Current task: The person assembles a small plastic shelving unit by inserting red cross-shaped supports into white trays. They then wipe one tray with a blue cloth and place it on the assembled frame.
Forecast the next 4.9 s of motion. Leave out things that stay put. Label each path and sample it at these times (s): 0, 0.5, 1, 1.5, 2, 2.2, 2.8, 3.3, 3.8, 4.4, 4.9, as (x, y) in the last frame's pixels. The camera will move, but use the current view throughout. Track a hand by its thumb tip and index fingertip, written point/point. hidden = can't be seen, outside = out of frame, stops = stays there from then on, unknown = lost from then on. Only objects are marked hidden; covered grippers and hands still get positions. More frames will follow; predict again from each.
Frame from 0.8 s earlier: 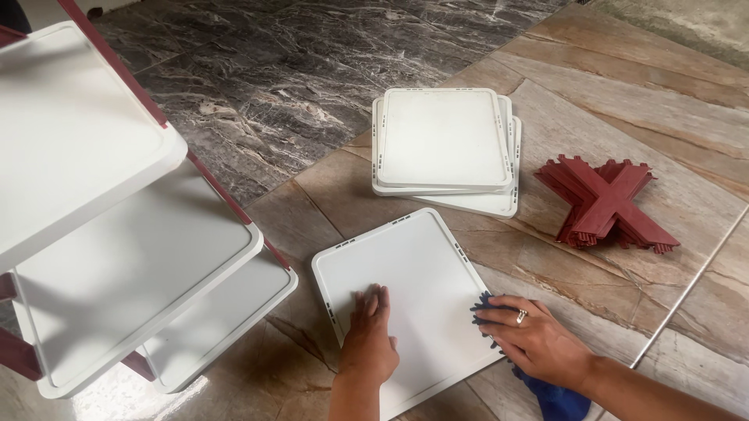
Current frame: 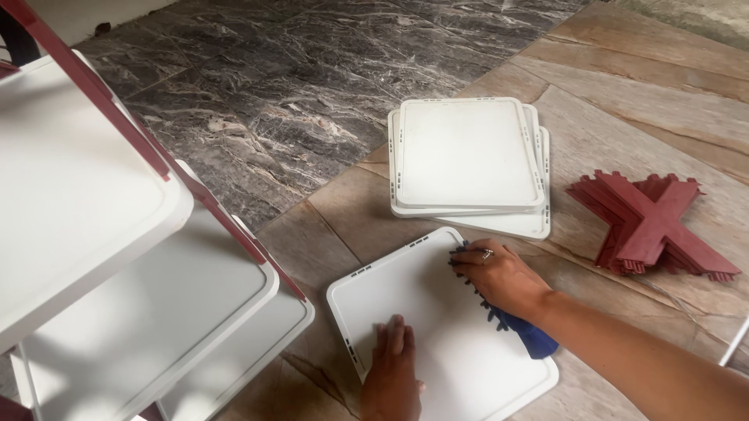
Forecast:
white square plastic tray: (442, 333) (442, 326) (441, 330) (440, 338) (438, 339) (441, 333) (484, 312) (513, 228) (559, 89) outside hidden
blue cleaning cloth: (513, 313) (492, 274) (560, 316) outside stops
left hand: (421, 386)/(405, 326) (420, 385)/(407, 325) (418, 386)/(404, 326) (376, 374)/(363, 337) (368, 380)/(357, 368) (379, 370)/(354, 357) (378, 335)/(352, 316) (355, 240)/(358, 238) (273, 119)/(298, 140) outside unknown
right hand: (475, 276)/(456, 267) (462, 245)/(450, 231) (525, 264)/(508, 248) (495, 297)/(494, 282) (500, 292)/(497, 280) (509, 289)/(507, 275) (549, 253)/(542, 239) (592, 173)/(565, 162) (695, 26)/(639, 41) outside unknown

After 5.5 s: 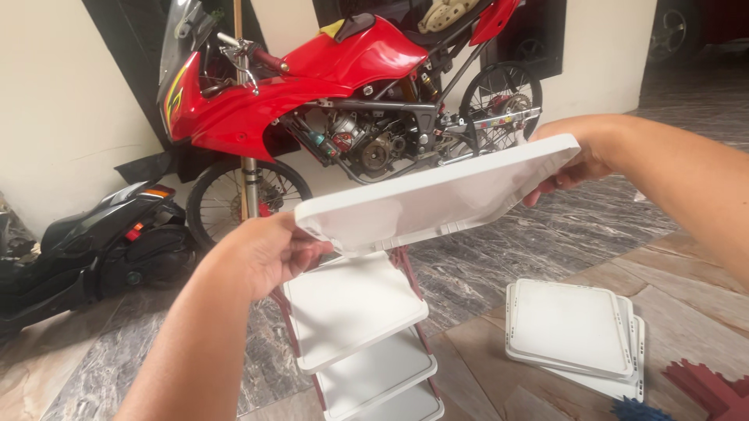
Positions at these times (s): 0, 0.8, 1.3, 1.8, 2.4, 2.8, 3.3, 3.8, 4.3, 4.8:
white square plastic tray: (435, 196) (349, 178) (336, 188) (336, 196) (349, 210) (351, 212) (344, 221) (338, 221) stops
left hand: (307, 219)/(321, 229) (212, 192)/(228, 202) (212, 204)/(229, 214) (222, 215)/(232, 221) (252, 236)/(261, 237) (271, 241)/(260, 238) (273, 246)/(267, 244) (260, 247)/(269, 251) (263, 252)/(269, 256) (278, 243)/(260, 234)
right hand: (517, 173)/(516, 183) (441, 157)/(437, 170) (405, 165)/(405, 174) (393, 166)/(399, 172) (401, 171)/(400, 168) (405, 186)/(398, 172) (396, 196)/(389, 187) (390, 197)/(384, 191) (394, 202)/(387, 192) (404, 194)/(393, 204)

